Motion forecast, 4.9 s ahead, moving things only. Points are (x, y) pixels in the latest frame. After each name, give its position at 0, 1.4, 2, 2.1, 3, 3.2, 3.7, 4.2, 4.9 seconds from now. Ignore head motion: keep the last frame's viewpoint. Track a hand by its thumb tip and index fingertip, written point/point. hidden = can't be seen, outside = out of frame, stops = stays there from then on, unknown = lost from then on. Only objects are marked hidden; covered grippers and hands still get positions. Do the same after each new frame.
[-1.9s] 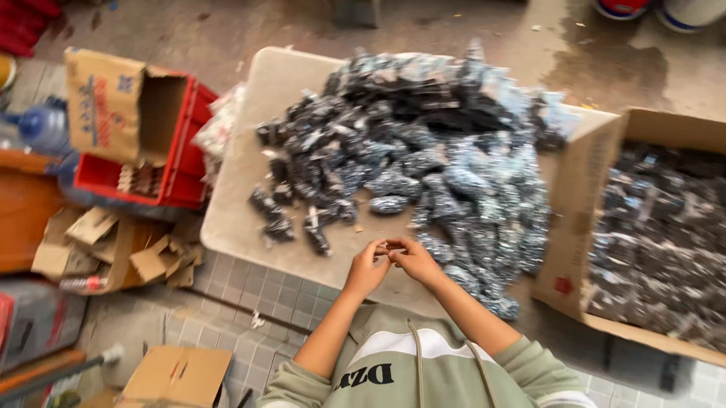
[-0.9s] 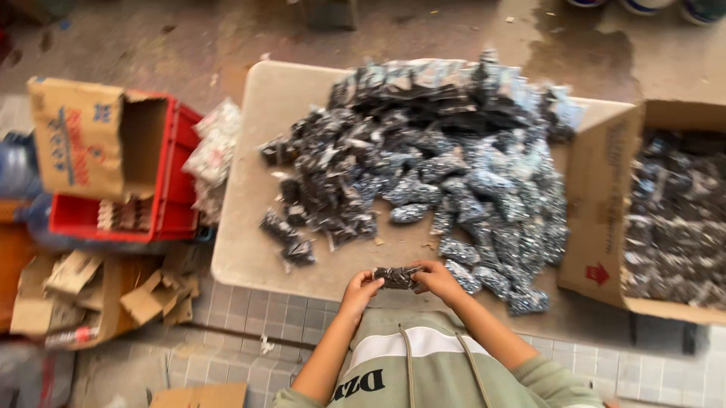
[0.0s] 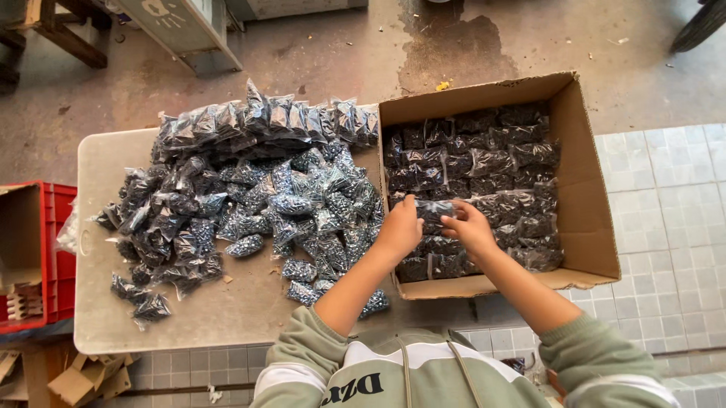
small clear packet of black pieces: hidden (177, 271) (200, 271) (206, 269) (370, 258) (441, 232) (449, 191) (437, 194) hidden
left hand: (420, 220)/(411, 197) (326, 263)/(318, 240) (231, 276)/(225, 272) (234, 271)/(229, 268) (382, 267)/(375, 251) (443, 248)/(433, 230) (435, 229)/(441, 201) (433, 218)/(434, 202) (260, 276)/(249, 255)
right hand: (442, 217)/(451, 202) (325, 256)/(316, 236) (229, 269)/(252, 255) (230, 267)/(251, 259) (400, 273)/(417, 240) (453, 244)/(462, 226) (459, 224)/(448, 194) (460, 228)/(445, 197) (266, 273)/(258, 253)

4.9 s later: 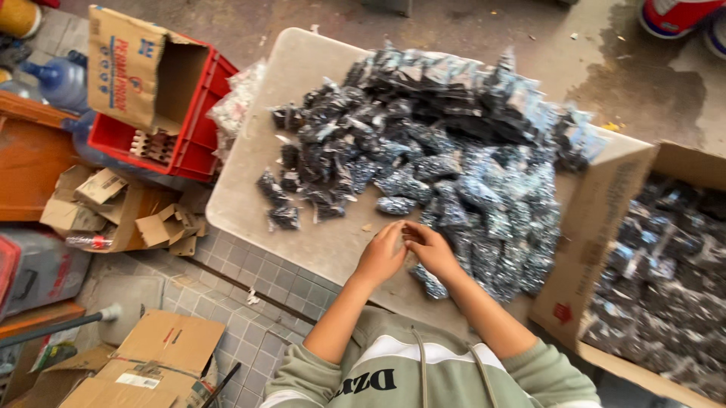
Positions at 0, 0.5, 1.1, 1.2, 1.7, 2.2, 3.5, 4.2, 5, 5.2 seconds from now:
small clear packet of black pieces: (330, 209) (334, 211) (384, 233) (416, 236) (687, 289) outside hidden hidden hidden hidden
small clear packet of black pieces: hidden hidden hidden hidden hidden hidden hidden (354, 178) (380, 206) (408, 232)
left hand: (405, 247)/(404, 222) (333, 212)/(325, 213) (387, 241)/(384, 233) (413, 241)/(410, 232) (639, 295)/(620, 265) (667, 266)/(678, 241) (645, 283)/(658, 270) (355, 197)/(349, 188) (367, 208)/(360, 208) (393, 223)/(393, 220)
right hand: (405, 244)/(403, 221) (346, 216)/(357, 209) (394, 238)/(407, 231) (426, 239)/(435, 233) (649, 294)/(656, 294) (677, 286)/(695, 266) (634, 289)/(642, 268) (369, 205)/(380, 198) (383, 220)/(398, 213) (411, 248)/(426, 235)

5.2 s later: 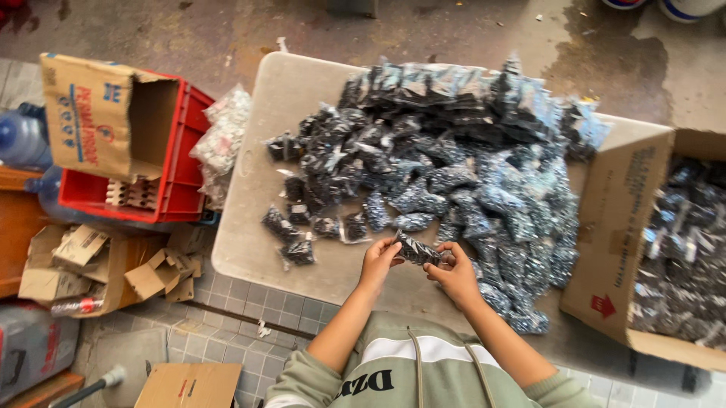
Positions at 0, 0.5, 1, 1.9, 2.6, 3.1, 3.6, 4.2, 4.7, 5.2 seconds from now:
small clear packet of black pieces: (419, 252) (634, 287) outside outside hidden hidden hidden hidden hidden hidden
small clear packet of black pieces: hidden hidden hidden hidden hidden hidden hidden (330, 189) (369, 242) (497, 279)
left hand: (400, 243)/(399, 239) (608, 281)/(598, 258) (706, 274)/(682, 246) (692, 268)/(720, 259) (674, 288)/(696, 263) (467, 273)/(464, 256) (332, 218)/(329, 210) (320, 177)/(310, 171) (366, 246)/(353, 237) (474, 267)/(472, 251)
right hand: (424, 266)/(436, 250) (629, 309)/(649, 286) (725, 285)/outside outside (703, 288)/(697, 254) (469, 272)/(464, 252) (366, 247)/(368, 239) (329, 190)/(347, 183) (383, 258)/(388, 250) (512, 282)/(505, 276)

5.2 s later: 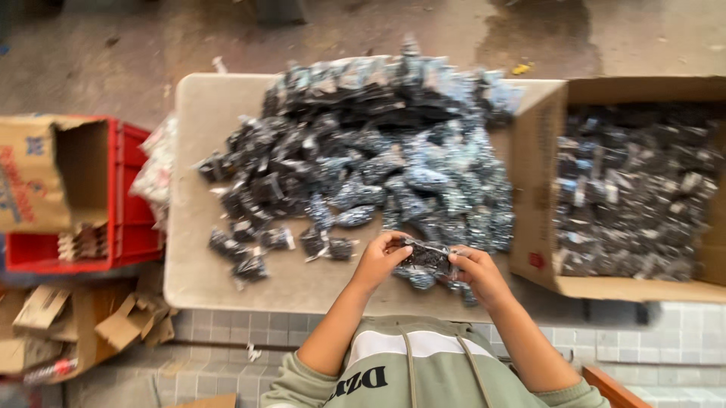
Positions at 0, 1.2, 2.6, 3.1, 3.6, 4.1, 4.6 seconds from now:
small clear packet of black pieces: (429, 257) (524, 211) hidden hidden (559, 208) stops
small clear packet of black pieces: (340, 248) (340, 248) (340, 247) (394, 252) (628, 228) (579, 211) (579, 207)
left hand: (411, 249)/(409, 235) (508, 240)/(510, 213) (337, 252)/(330, 248) (389, 263)/(379, 251) (619, 245)/(587, 225) (558, 237)/(563, 219) (557, 234)/(564, 214)
right hand: (447, 257)/(441, 253) (526, 214)/(527, 212) (349, 252)/(355, 240) (400, 262)/(405, 243) (594, 235)/(602, 218) (561, 217)/(567, 206) (565, 211)/(571, 206)

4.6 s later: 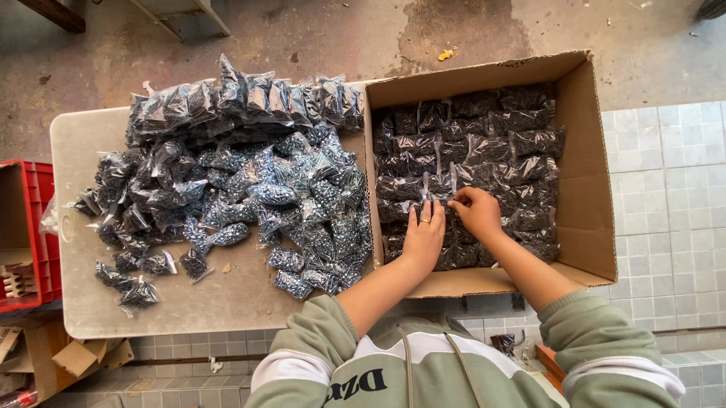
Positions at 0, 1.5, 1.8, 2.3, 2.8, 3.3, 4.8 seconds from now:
small clear packet of black pieces: (194, 264) (204, 257) (219, 265) (325, 234) (480, 196) (474, 193) hidden
left hand: (437, 230)/(441, 210) (209, 254)/(204, 247) (226, 264)/(224, 258) (321, 239)/(320, 219) (466, 198)/(461, 191) (458, 197)/(456, 194) (185, 282)/(182, 277)
right hand: (450, 205)/(455, 199) (224, 261)/(236, 256) (234, 263)/(246, 256) (349, 241)/(360, 217) (486, 197)/(494, 185) (473, 194)/(485, 188) (206, 275)/(218, 263)

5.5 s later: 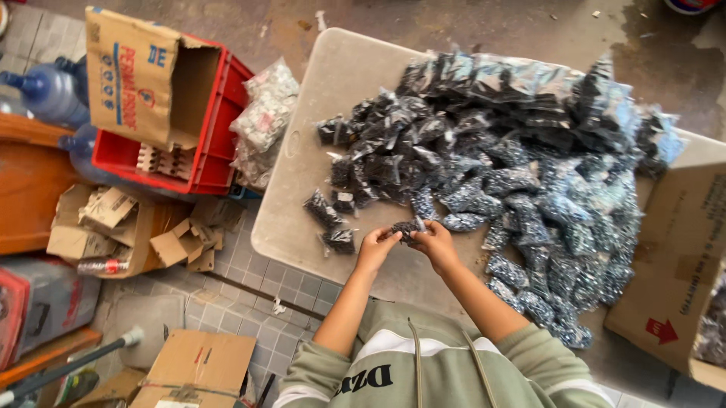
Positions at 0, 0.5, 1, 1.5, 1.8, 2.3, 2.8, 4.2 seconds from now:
small clear packet of black pieces: (407, 230) (660, 291) outside outside outside hidden hidden hidden
small clear packet of black pieces: hidden hidden hidden hidden hidden hidden (360, 242) (582, 256)
left hand: (403, 231)/(392, 229) (617, 292)/(608, 262) outside outside outside outside (484, 269)/(482, 263) (537, 251)/(529, 226)
right hand: (408, 232)/(416, 223) (634, 293)/(652, 281) outside outside outside outside (486, 269)/(480, 259) (562, 251)/(580, 234)

